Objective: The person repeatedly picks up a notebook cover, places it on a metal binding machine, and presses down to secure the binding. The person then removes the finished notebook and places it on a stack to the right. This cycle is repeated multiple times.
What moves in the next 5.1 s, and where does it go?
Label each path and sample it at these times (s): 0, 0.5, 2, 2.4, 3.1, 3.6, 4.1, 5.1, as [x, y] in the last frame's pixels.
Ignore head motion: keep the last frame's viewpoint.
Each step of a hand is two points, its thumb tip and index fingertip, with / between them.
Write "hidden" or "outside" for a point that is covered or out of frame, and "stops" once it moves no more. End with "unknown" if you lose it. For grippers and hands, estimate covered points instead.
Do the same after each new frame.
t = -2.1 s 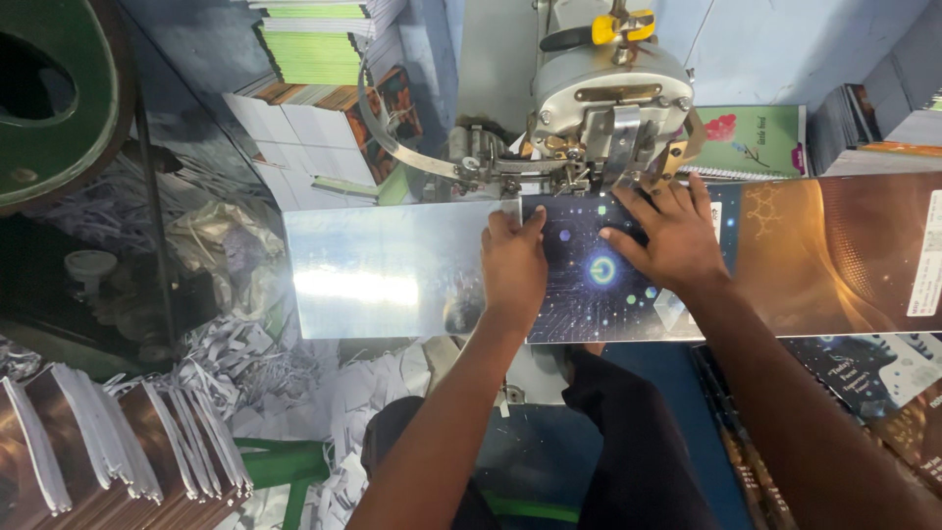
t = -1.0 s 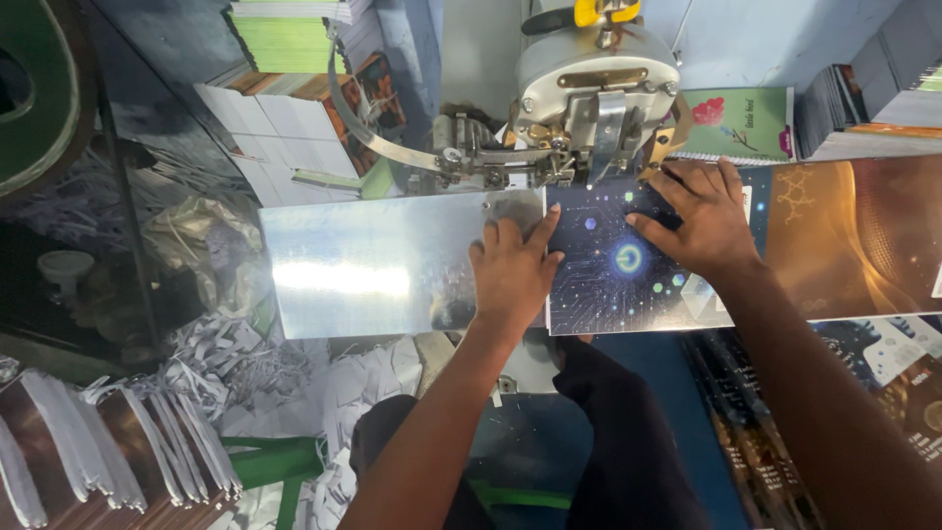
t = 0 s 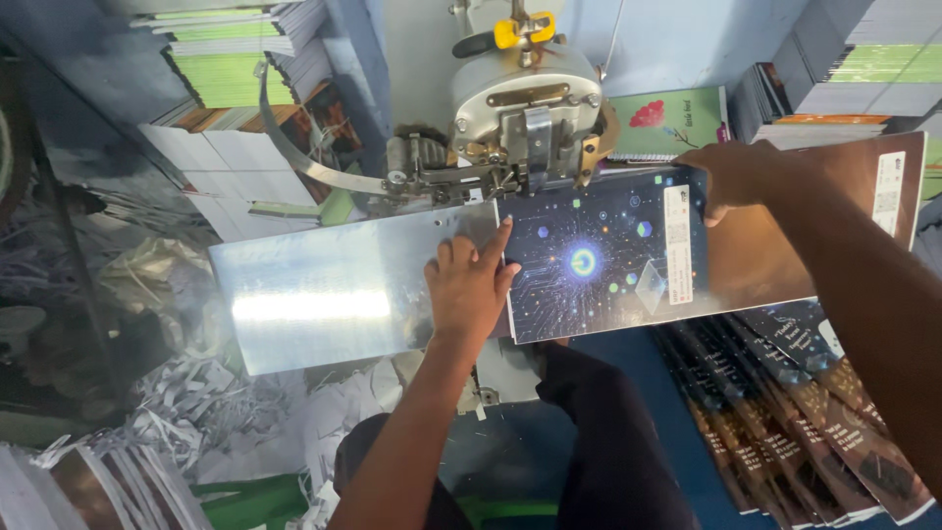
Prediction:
long blue and brown glossy notebook: [709, 237] [751, 234] outside [845, 400] [816, 371] stops
left hand: [517, 269]/[509, 223] [527, 279]/[509, 224] [518, 282]/[501, 229] [526, 281]/[508, 229] [518, 279]/[499, 229] [477, 280]/[490, 237] [450, 291]/[471, 264] [283, 369]/[264, 334]
right hand: [717, 225]/[681, 160] [757, 209]/[752, 172] outside [792, 382]/[809, 341] [780, 284]/[790, 275] [657, 252]/[659, 246] [548, 262]/[543, 235] [460, 274]/[454, 234]

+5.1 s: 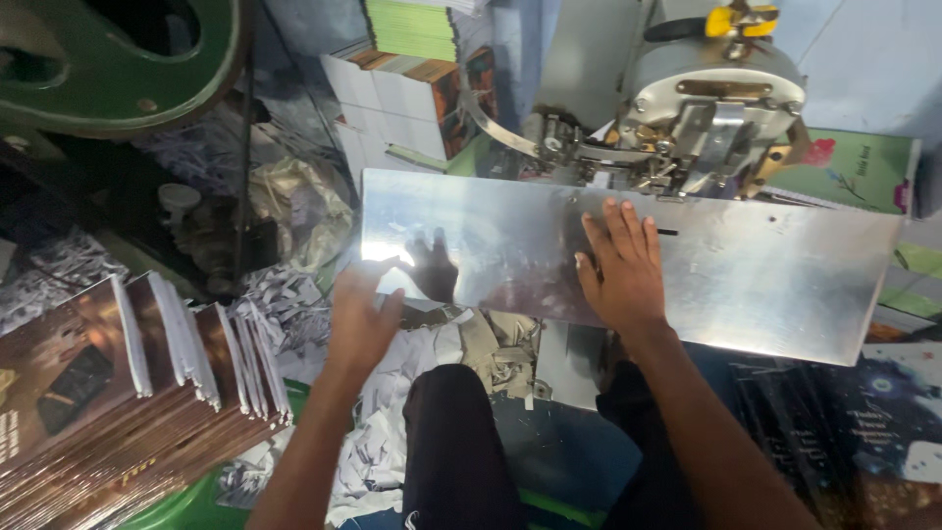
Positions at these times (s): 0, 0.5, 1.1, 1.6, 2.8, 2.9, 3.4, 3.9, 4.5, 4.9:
long blue and brown glossy notebook: [29, 380] [29, 380] outside outside [75, 408] [78, 408] [141, 391] [135, 390] [139, 371] [256, 329]
left hand: [400, 293]/[395, 257] [201, 367]/[160, 323] [152, 397]/[122, 358] [113, 381]/[107, 368] [351, 386]/[325, 357] [328, 367]/[316, 348] [259, 292]/[254, 279] [251, 290]/[238, 282] [270, 262]/[255, 251] [218, 261]/[186, 271]
right hand: [581, 257]/[588, 217] [577, 257]/[584, 218] [574, 260]/[582, 220] [574, 260]/[582, 221] [346, 338]/[337, 336] [351, 340]/[338, 331] [378, 331]/[369, 319] [379, 336]/[378, 298] [389, 316]/[382, 312] [507, 311]/[496, 313]

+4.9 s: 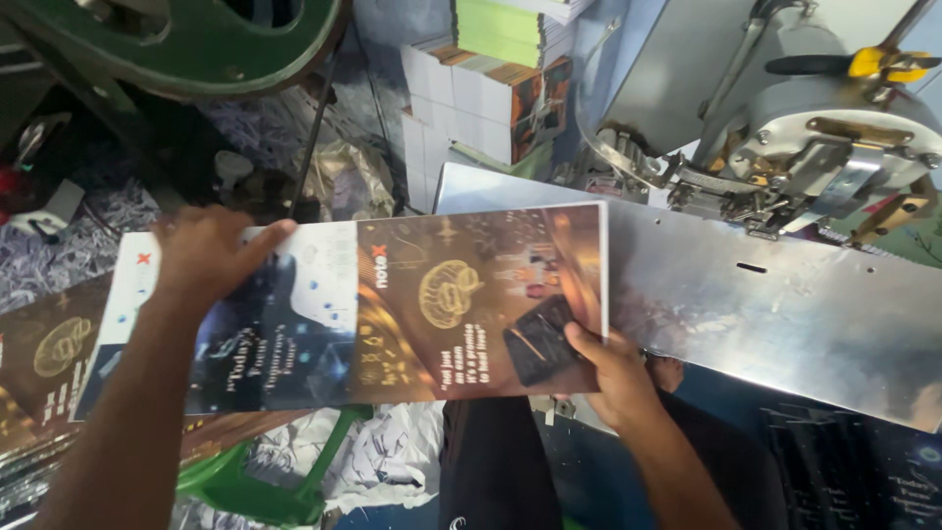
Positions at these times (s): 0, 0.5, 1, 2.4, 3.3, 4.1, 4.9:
long blue and brown glossy notebook: [355, 312] [412, 291] [420, 263] [378, 205] [425, 213] [518, 250] [570, 259]
left hand: [291, 231]/[253, 235] [236, 203]/[161, 163] [98, 282]/[111, 242] [74, 101]/[82, 84] [244, 110]/[257, 94] [365, 152]/[378, 139] [407, 163]/[422, 146]
right hand: [576, 329]/[560, 329] [639, 340]/[625, 337] [651, 323]/[640, 320] [607, 298]/[593, 296] [628, 231]/[618, 241] [729, 258]/[726, 294] [793, 283]/[811, 241]

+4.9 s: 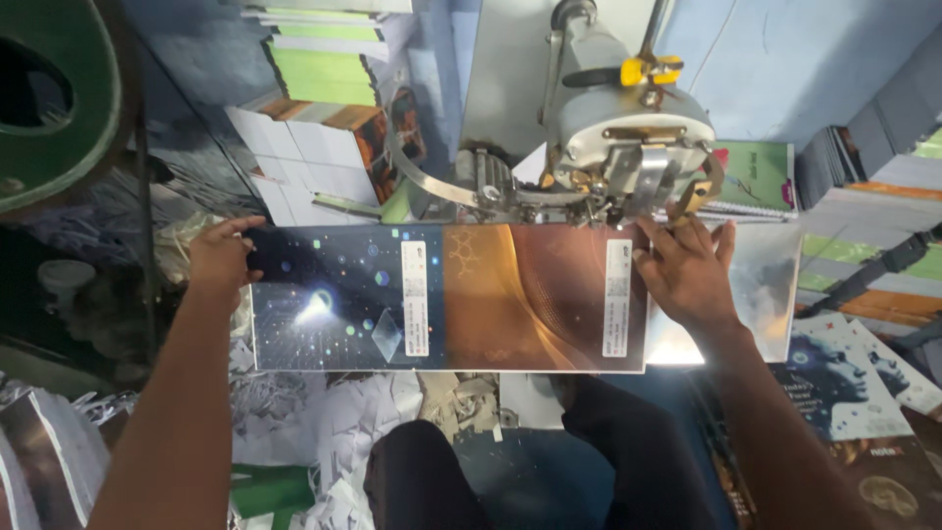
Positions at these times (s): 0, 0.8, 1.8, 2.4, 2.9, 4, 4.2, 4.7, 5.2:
long blue and brown glossy notebook: [445, 296] [461, 299] [521, 298] [557, 298] [576, 296] [645, 297] [648, 297] [666, 295] [699, 298]
left hand: [252, 243]/[263, 221] [261, 244]/[272, 223] [339, 243]/[327, 217] [374, 243]/[367, 220] [390, 241]/[382, 218] [443, 261]/[456, 241] [445, 262]/[457, 241] [464, 263]/[476, 243] [501, 263]/[513, 240]
right hand: [640, 262]/[643, 219] [656, 262]/[660, 221] [718, 260]/[721, 218] [757, 256]/[762, 214] [779, 255]/[785, 214] [662, 256]/[678, 224] [664, 255]/[680, 222] [638, 256]/[644, 214] [670, 258]/[674, 220]

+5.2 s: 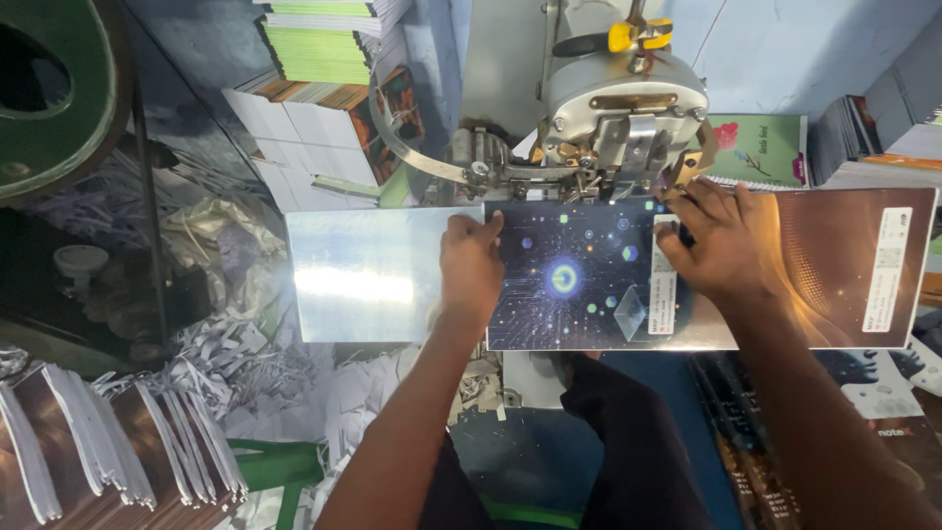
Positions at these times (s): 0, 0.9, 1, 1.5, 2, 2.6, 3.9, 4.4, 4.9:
long blue and brown glossy notebook: [690, 274] [742, 271] [747, 271] [779, 271] [781, 274] [780, 272] outside outside [889, 416]
left hand: [492, 240]/[502, 216] [533, 244]/[547, 214] [540, 246]/[548, 216] [564, 262]/[570, 225] [570, 264]/[575, 227] [575, 264]/[580, 228] [579, 276]/[573, 229] stops
right hand: [662, 234]/[668, 195] [625, 236]/[632, 193] [630, 238]/[637, 193] [662, 236]/[673, 199] [667, 241]/[676, 199] [783, 258]/[754, 192] outside outside outside

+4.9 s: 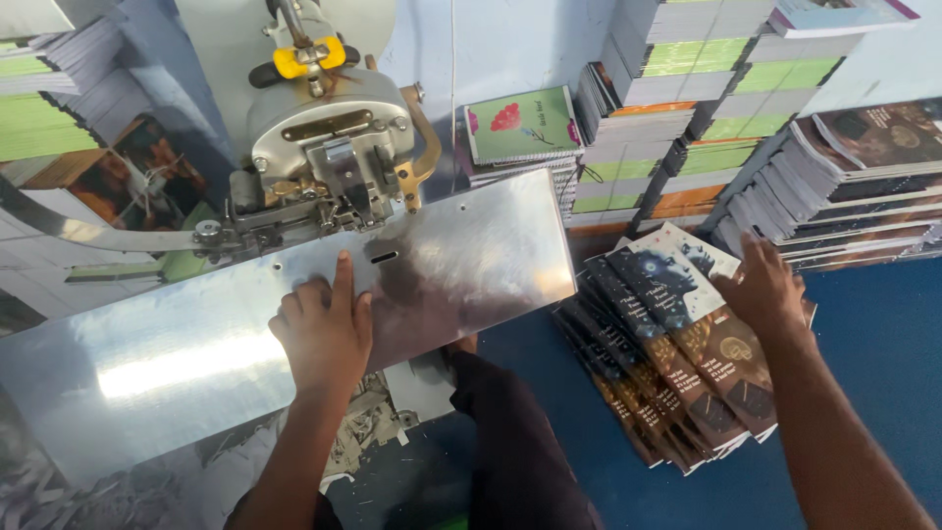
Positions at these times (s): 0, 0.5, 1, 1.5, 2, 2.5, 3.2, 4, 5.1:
left hand: [366, 301]/[343, 257] [370, 295]/[328, 254] [365, 300]/[321, 256] [309, 348]/[277, 302] [178, 419]/[127, 370] outside outside outside outside
right hand: [711, 280]/[749, 233] [665, 202]/[694, 139] [520, 210]/[522, 153] [404, 280]/[396, 240] [285, 331]/[262, 294] [181, 340]/[141, 294] [163, 341]/[134, 285] [162, 343]/[132, 288] [173, 336]/[146, 281]

